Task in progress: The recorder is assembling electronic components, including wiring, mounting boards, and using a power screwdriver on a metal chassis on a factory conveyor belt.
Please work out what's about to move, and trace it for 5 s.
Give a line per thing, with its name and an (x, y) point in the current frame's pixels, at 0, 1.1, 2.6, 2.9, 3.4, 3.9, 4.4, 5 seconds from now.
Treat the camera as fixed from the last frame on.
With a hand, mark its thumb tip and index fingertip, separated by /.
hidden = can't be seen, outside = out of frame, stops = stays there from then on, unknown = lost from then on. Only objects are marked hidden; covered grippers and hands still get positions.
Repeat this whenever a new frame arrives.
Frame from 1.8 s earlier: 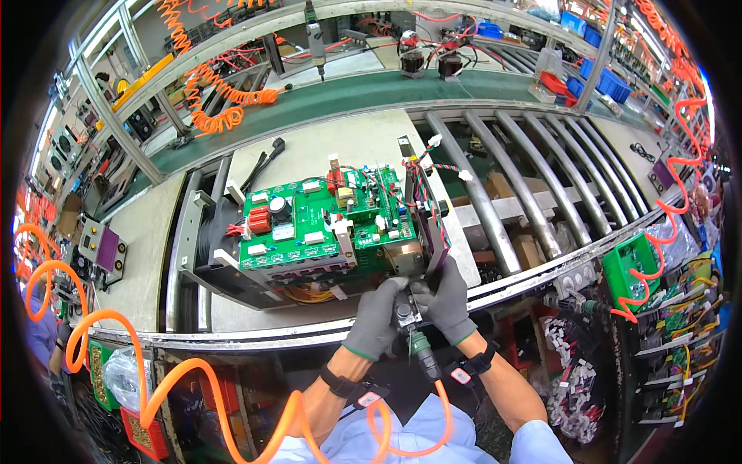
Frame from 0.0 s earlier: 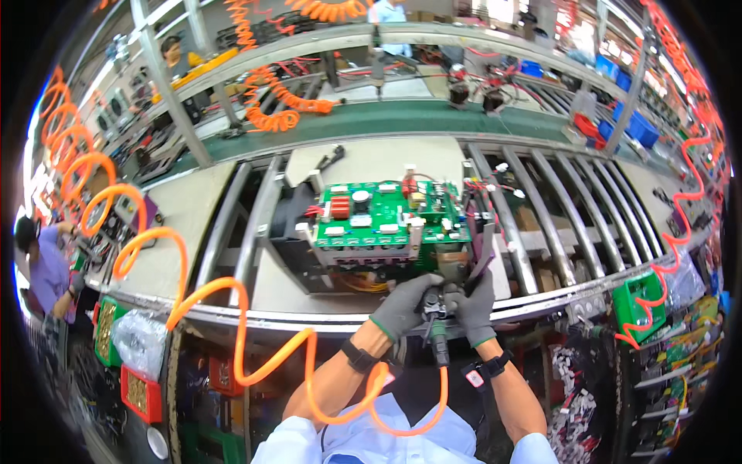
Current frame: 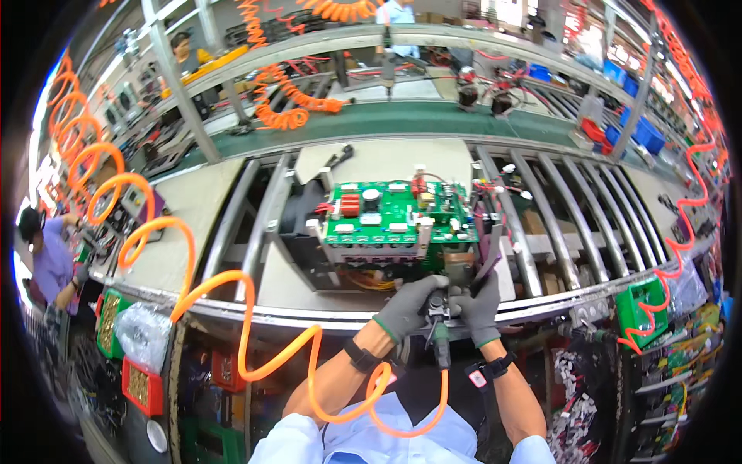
assembled chassis with green circuit board: (388, 229) (388, 229) (383, 212) (380, 194) (380, 194) (547, 200) (656, 209) (656, 209)
beige pallet board: (388, 220) (388, 220) (388, 220) (388, 220) (410, 228) (517, 226) (628, 211) (628, 211)
pneumatic screwdriver with orange hose: (439, 327) (187, 316) stops
left hand: (443, 282)/(450, 283) (186, 312)/(191, 311) (324, 259)/(315, 259) (292, 261)/(279, 251) (272, 272)/(254, 286) (449, 299)/(440, 300) (320, 243)/(316, 236) (214, 254)/(195, 267)
right hand: (465, 289)/(480, 271) (409, 310)/(420, 290) (421, 274)/(429, 273) (436, 278)/(446, 262) (497, 294)/(503, 290) (499, 293)/(506, 284) (510, 289)/(514, 284) (517, 292)/(517, 288)

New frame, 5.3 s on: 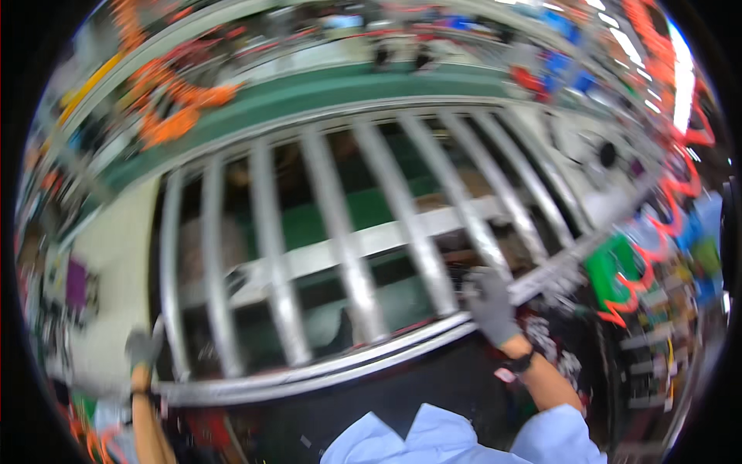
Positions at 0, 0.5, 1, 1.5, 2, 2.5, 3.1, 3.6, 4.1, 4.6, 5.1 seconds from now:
beige pallet board: (116, 284) (180, 247) (278, 243) (318, 220) stops
open metal chassis with fan and purple panel: (70, 290) (114, 262) (187, 259) (237, 236) (329, 239) (347, 269) (328, 266) (340, 262) stops
black power cord: hidden hidden (165, 317) (165, 317) (165, 317) (165, 317) (291, 281) (187, 239) stops
left hand: (161, 320)/(143, 338) (281, 312)/(239, 317) (367, 316)/(349, 294) (181, 289)/(153, 279) (258, 288)/(247, 289) (277, 320)/(254, 307) (289, 320)/(267, 300) (240, 314)/(240, 301) (234, 327)/(211, 314) (280, 328)/(242, 318) (444, 389)/(443, 400)
right hand: (469, 287)/(471, 280) (457, 285)/(461, 279) (457, 284)/(461, 273) (332, 218)/(345, 184) (435, 204)/(437, 201) (454, 286)/(467, 272) (310, 204)/(311, 218) (294, 370)/(300, 363) (278, 452)/(282, 434) (393, 283)/(381, 287) (372, 288)/(375, 274)

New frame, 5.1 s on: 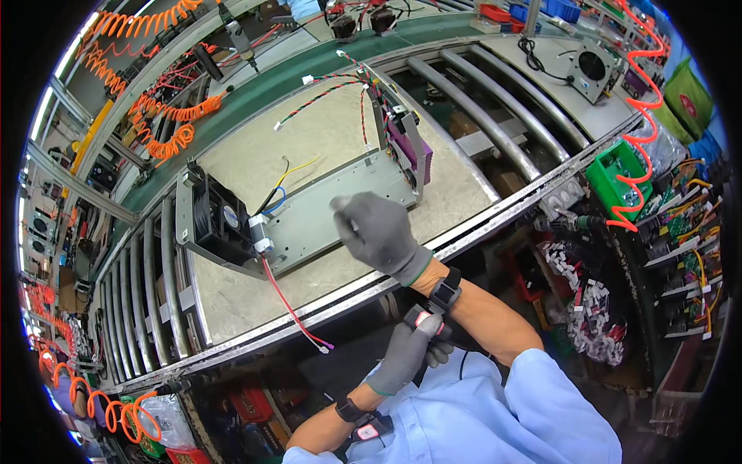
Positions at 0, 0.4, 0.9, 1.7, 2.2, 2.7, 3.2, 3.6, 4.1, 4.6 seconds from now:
open metal chassis with fan and purple panel: (313, 203) (313, 203) (313, 203) (325, 200) (310, 214) (295, 221) (310, 218) stops
left hand: (437, 315)/(443, 331) (463, 320)/(459, 328) (458, 320)/(459, 327) (276, 267)/(267, 259) (232, 244)/(225, 253) (216, 249)/(212, 252) (200, 362)/(184, 359) (203, 462)/(196, 462) (203, 462)/(201, 460) (195, 460)/(192, 462)
right hand: (339, 217)/(337, 203) (336, 250)/(328, 238) (347, 230)/(343, 219) (413, 181)/(427, 161) (397, 141)/(414, 129) (251, 277)/(226, 235) (244, 278)/(214, 243) (299, 264)/(264, 230) (295, 256)/(271, 223) (398, 218)/(391, 184)

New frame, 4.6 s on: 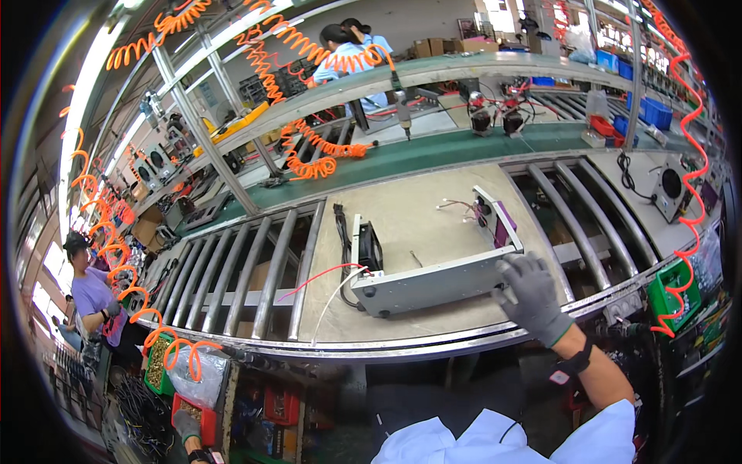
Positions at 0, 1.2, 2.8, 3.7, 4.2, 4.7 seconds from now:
silver pneumatic screwdriver with red hose: hidden (622, 325) (486, 360) (399, 400) (420, 378) (446, 366)
left hand: (192, 418)/(188, 418) (194, 391)/(192, 385) (427, 316)/(429, 317) (361, 353)/(371, 360) (279, 376)/(280, 375) (207, 383)/(202, 378)
right hand: (500, 292)/(503, 266) (605, 333)/(622, 321) (485, 395)/(492, 385) (428, 418)/(430, 414) (445, 404)/(446, 388) (465, 388)/(469, 375)

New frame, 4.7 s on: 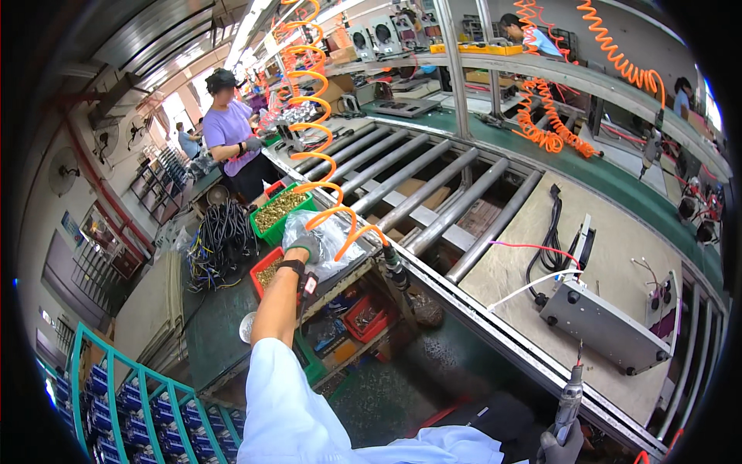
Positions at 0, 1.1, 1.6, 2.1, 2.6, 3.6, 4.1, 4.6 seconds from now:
silver pneumatic screwdriver with red hose: (568, 408) (578, 414) (578, 429) (584, 413) (580, 413) (598, 401) stops
left hand: (316, 256)/(313, 248) (414, 320)/(419, 318) (547, 350)/(553, 339) (299, 247)/(299, 240) (309, 249)/(305, 244) (441, 268)/(442, 259) (633, 318)/(628, 321) (628, 323)/(624, 324)
right hand: (547, 433)/(557, 425) (554, 436)/(563, 432) (554, 448)/(562, 446) (558, 437)/(568, 429) (555, 433)/(566, 427) (578, 417)/(576, 417) (579, 417)/(574, 418) (583, 414)/(574, 410)

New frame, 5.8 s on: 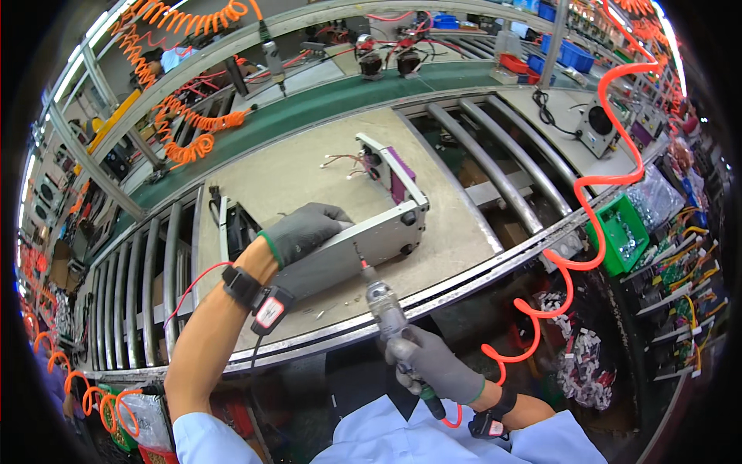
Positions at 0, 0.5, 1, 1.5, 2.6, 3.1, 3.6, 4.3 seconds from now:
silver pneumatic screwdriver with red hose: (390, 316) (391, 314) (427, 330) (398, 357) (366, 350) (340, 339) (334, 341) (327, 341)
left hand: (351, 230)/(352, 235) (347, 224)/(351, 226) (360, 298)/(358, 293) (344, 299)/(348, 301) (315, 317)/(314, 313) (266, 248)/(269, 248) (298, 256)/(293, 257) (293, 259)/(286, 264)
right hand: (390, 343)/(393, 354) (387, 337)/(390, 345) (424, 358)/(429, 354) (400, 391)/(405, 374) (367, 383)/(372, 368) (337, 371)/(347, 363) (331, 370)/(341, 372) (329, 367)/(330, 374)

